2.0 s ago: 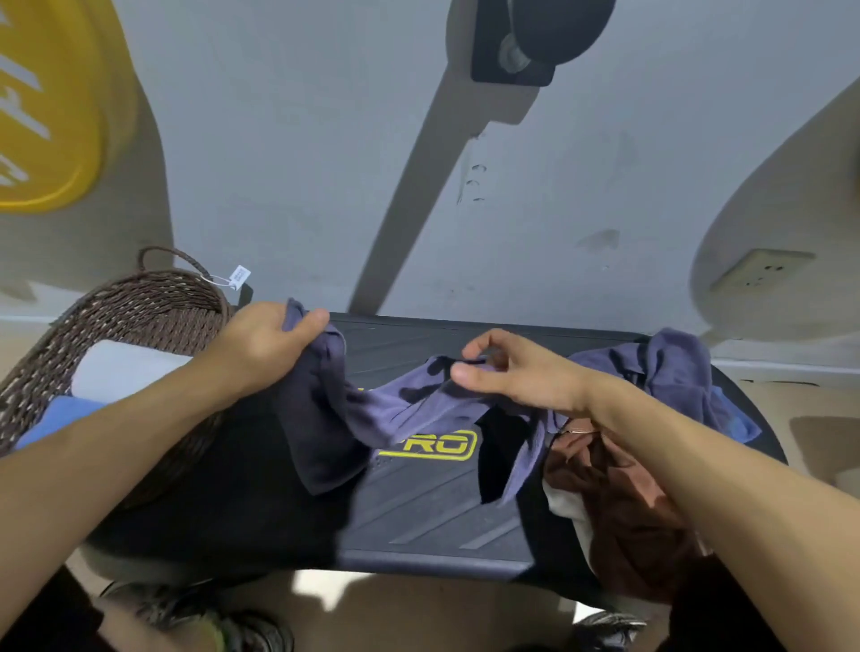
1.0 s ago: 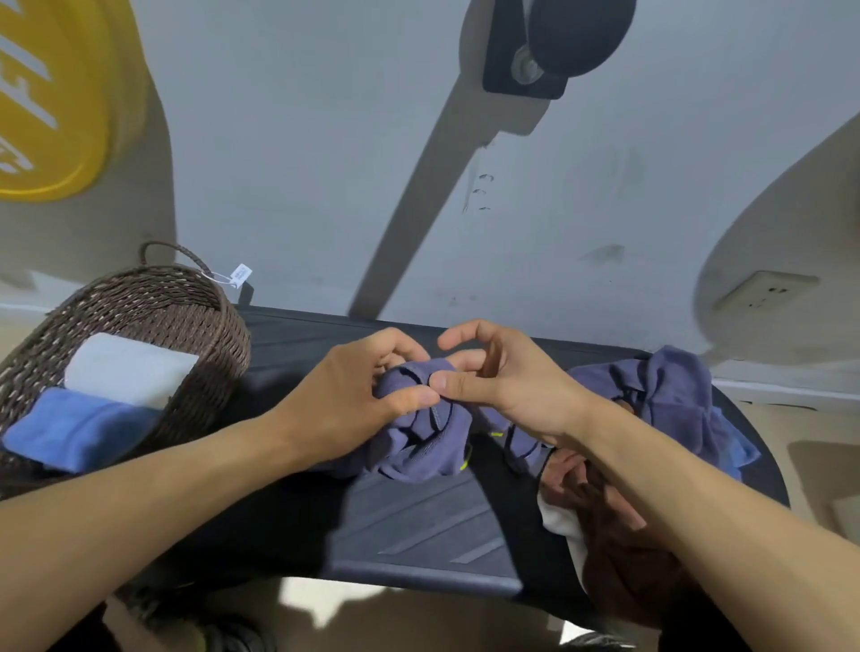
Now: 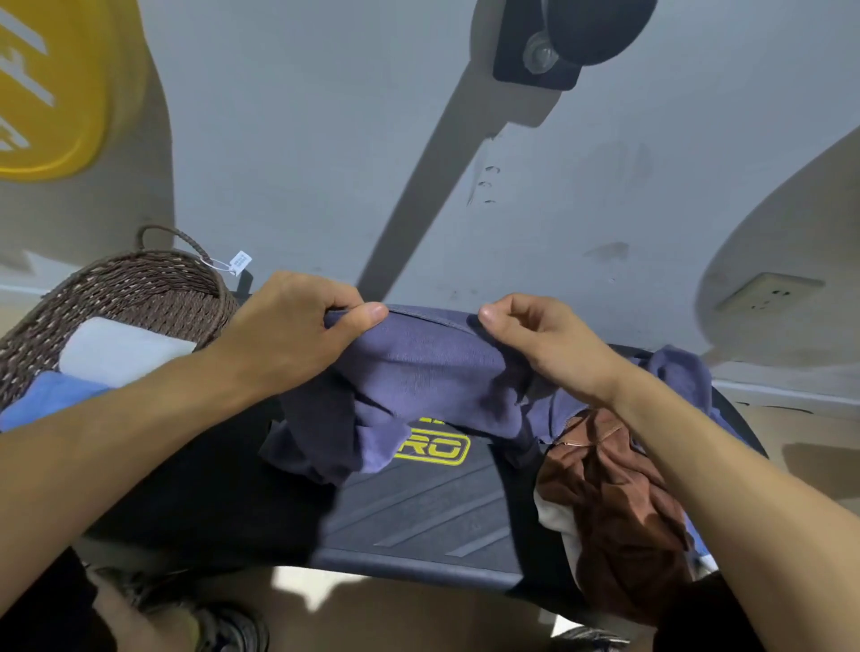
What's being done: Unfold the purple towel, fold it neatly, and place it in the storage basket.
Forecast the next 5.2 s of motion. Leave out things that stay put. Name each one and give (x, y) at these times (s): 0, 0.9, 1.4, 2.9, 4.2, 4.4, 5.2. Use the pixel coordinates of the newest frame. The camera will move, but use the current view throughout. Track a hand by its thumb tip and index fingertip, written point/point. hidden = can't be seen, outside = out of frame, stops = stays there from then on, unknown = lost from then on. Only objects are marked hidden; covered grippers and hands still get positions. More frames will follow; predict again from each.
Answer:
purple towel: (403, 383) (427, 393) (383, 384) (409, 482) (417, 435) (418, 437) (412, 430)
left hand: (381, 303)/(327, 328) (428, 390)/(419, 315) (398, 283)/(384, 302) (400, 436)/(397, 444) (327, 348)/(318, 359) (335, 371)/(328, 391) (372, 451)/(342, 461)
right hand: (474, 317)/(485, 331) (473, 321)/(464, 332) (431, 380)/(417, 374) (400, 456)/(426, 430) (513, 381)/(519, 383) (495, 410)/(495, 420) (450, 493)/(491, 488)

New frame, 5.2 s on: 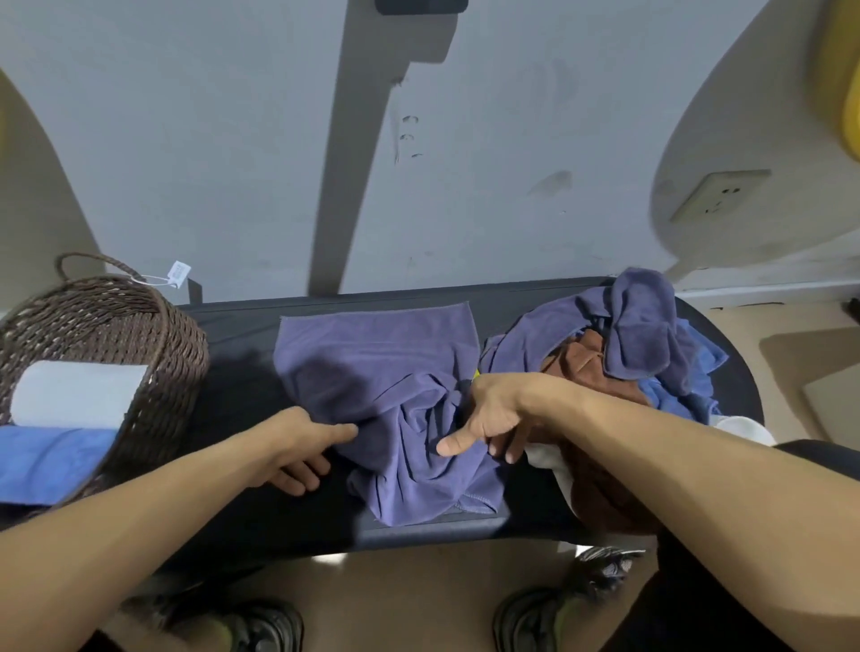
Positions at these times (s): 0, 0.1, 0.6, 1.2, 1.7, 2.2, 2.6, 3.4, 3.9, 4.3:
purple towel: (390, 403) (390, 406) (383, 389) (384, 357) (360, 360) (387, 364) (395, 395) (385, 381) (371, 365) (381, 399)
left hand: (354, 432)/(328, 448) (381, 468)/(358, 459) (364, 409)/(350, 382) (334, 348)/(320, 324) (395, 376)/(383, 365) (351, 318)/(349, 322) (364, 352)/(353, 351) (326, 437)/(295, 439) (288, 359)/(286, 384) (283, 384)/(283, 414)
right hand: (435, 456)/(477, 442) (437, 478)/(478, 461) (407, 387)/(423, 387) (430, 345)/(426, 324) (371, 333)/(372, 347) (396, 307)/(405, 341) (410, 333)/(453, 363) (462, 438)/(497, 427) (449, 319)/(458, 341) (491, 371)/(504, 395)

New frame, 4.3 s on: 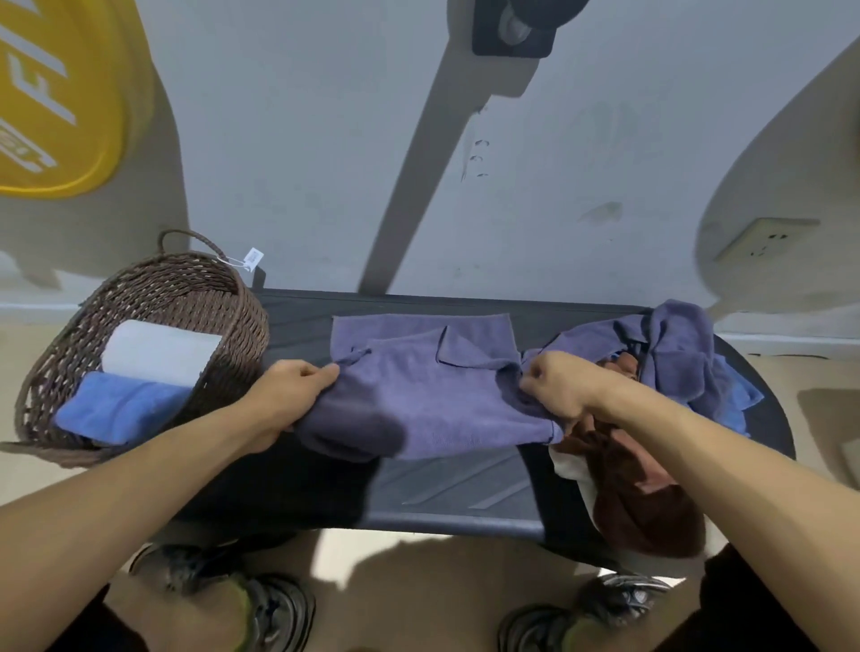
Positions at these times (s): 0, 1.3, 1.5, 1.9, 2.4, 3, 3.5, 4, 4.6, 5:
purple towel: (423, 390) (426, 419) (415, 415) (388, 406) (366, 420) (342, 423) (340, 420) (336, 416) (329, 424) (332, 410)
left hand: (337, 365)/(333, 392) (355, 500)/(351, 502) (344, 477)/(344, 480) (294, 473)/(287, 484) (271, 483)/(248, 499) (253, 509)/(232, 519) (252, 500)/(240, 515) (241, 484)/(228, 497) (226, 488)/(205, 488) (265, 452)/(258, 440)
right hand: (529, 378)/(540, 400) (367, 322)/(374, 314) (343, 338)/(348, 326) (341, 309)/(341, 305) (316, 309)/(329, 304) (295, 299)/(313, 296) (298, 332)/(306, 330) (306, 309)/(321, 315) (287, 311)/(312, 309) (347, 318)/(355, 308)

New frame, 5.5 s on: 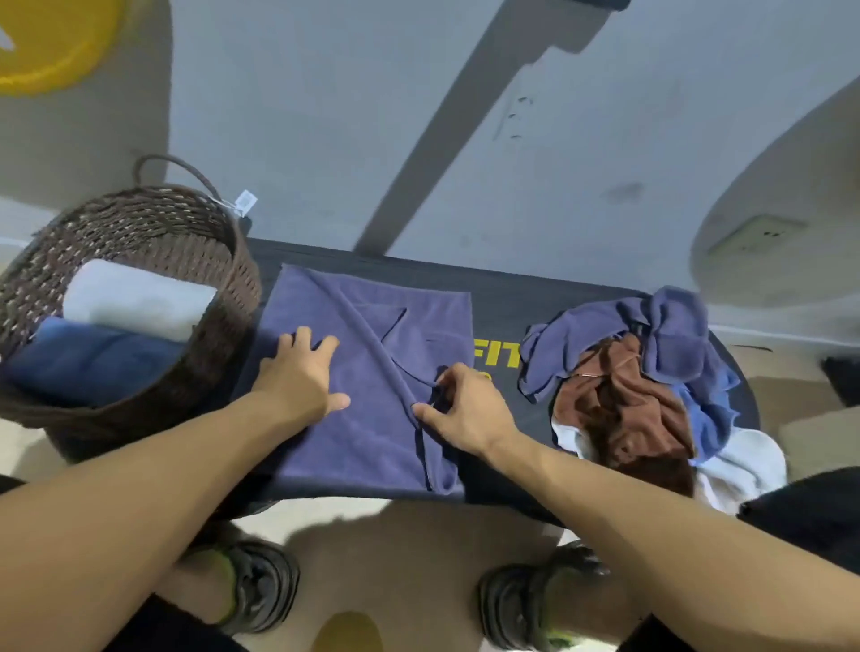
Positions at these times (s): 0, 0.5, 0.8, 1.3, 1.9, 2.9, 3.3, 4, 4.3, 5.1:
purple towel: (370, 376) (365, 381) (366, 381) (373, 390) (370, 396) (361, 401) (368, 396) (377, 390) (376, 387) (455, 382)
left hand: (350, 396)/(333, 343) (348, 393)/(332, 341) (352, 395)/(333, 350) (378, 492)/(365, 454) (333, 484)/(336, 485) (317, 321)/(309, 290) (310, 294)/(309, 285) (301, 288)/(294, 277) (302, 288)/(292, 276) (339, 317)/(341, 310)
right hand: (419, 407)/(443, 393) (421, 468)/(456, 472) (450, 483)/(457, 481) (462, 470)/(466, 473) (476, 492)/(477, 497) (474, 314)/(479, 320) (473, 289)/(479, 293) (463, 271)/(469, 275) (461, 281)/(458, 280) (594, 316)/(590, 324)

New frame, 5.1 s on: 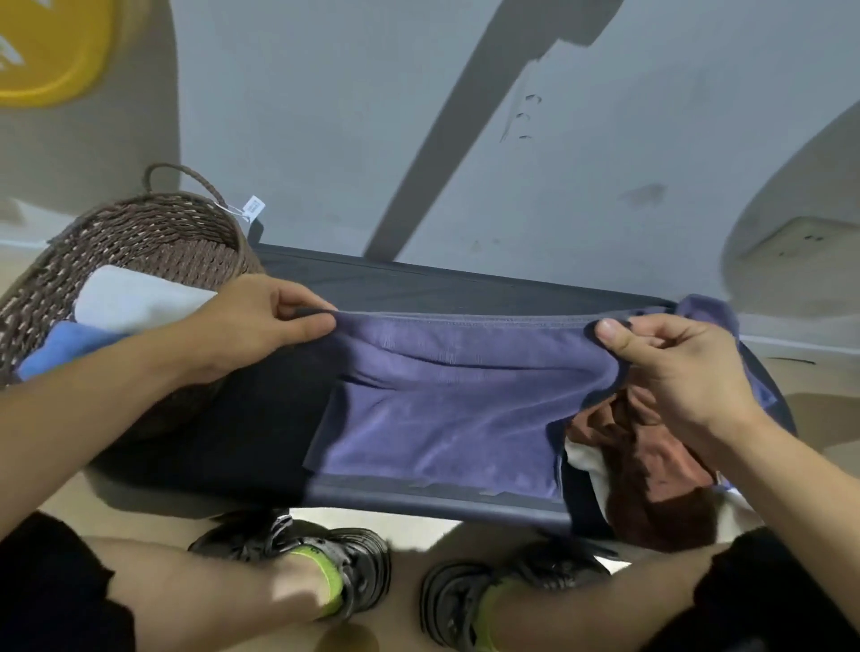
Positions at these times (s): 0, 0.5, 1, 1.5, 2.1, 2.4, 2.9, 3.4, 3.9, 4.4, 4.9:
purple towel: (450, 397) (462, 426) (436, 450) (442, 449) (427, 430) (419, 421) (422, 397) (421, 403) (421, 401) (417, 384) (423, 386)
left hand: (334, 325)/(337, 318) (329, 330)/(322, 366) (309, 393)/(326, 376) (318, 412)/(304, 407) (300, 335)/(312, 342) (324, 298)/(324, 304) (343, 314)/(331, 278) (323, 502)/(321, 468) (381, 520)/(387, 473) (374, 488)/(366, 456) (333, 433)/(319, 446)
right hand: (601, 329)/(599, 337) (618, 377)/(600, 387) (563, 375)/(556, 396) (547, 355)/(553, 373) (527, 327)/(529, 346) (522, 320)/(522, 331) (525, 329)/(536, 306) (498, 480)/(510, 429) (450, 543)/(446, 476) (478, 453)/(485, 452) (496, 483)/(496, 464)

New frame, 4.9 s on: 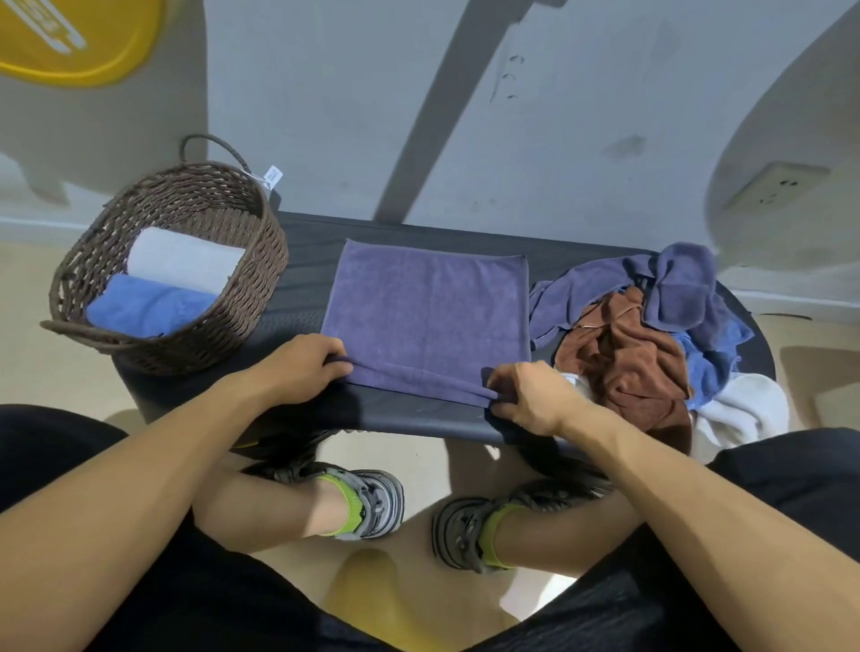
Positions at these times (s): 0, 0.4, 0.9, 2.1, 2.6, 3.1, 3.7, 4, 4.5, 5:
purple towel: (427, 323) (418, 342) (419, 344) (415, 375) (416, 372) (414, 371) (418, 368) (404, 367) (419, 368) (457, 373)
left hand: (349, 365)/(338, 375) (342, 371)/(326, 381) (326, 355)/(318, 363) (323, 362)/(324, 360) (318, 329)/(315, 333) (316, 326)/(311, 336) (340, 326)/(334, 313) (433, 363)/(423, 325) (437, 373)/(424, 334) (459, 366)/(443, 327)
right hand: (493, 405)/(493, 391) (505, 392)/(520, 397) (518, 362)/(522, 367) (515, 347)/(528, 366) (515, 339)/(518, 350) (520, 331)/(521, 341) (495, 353)/(532, 372) (490, 369)/(502, 359) (509, 325)/(523, 341) (533, 316)/(554, 325)

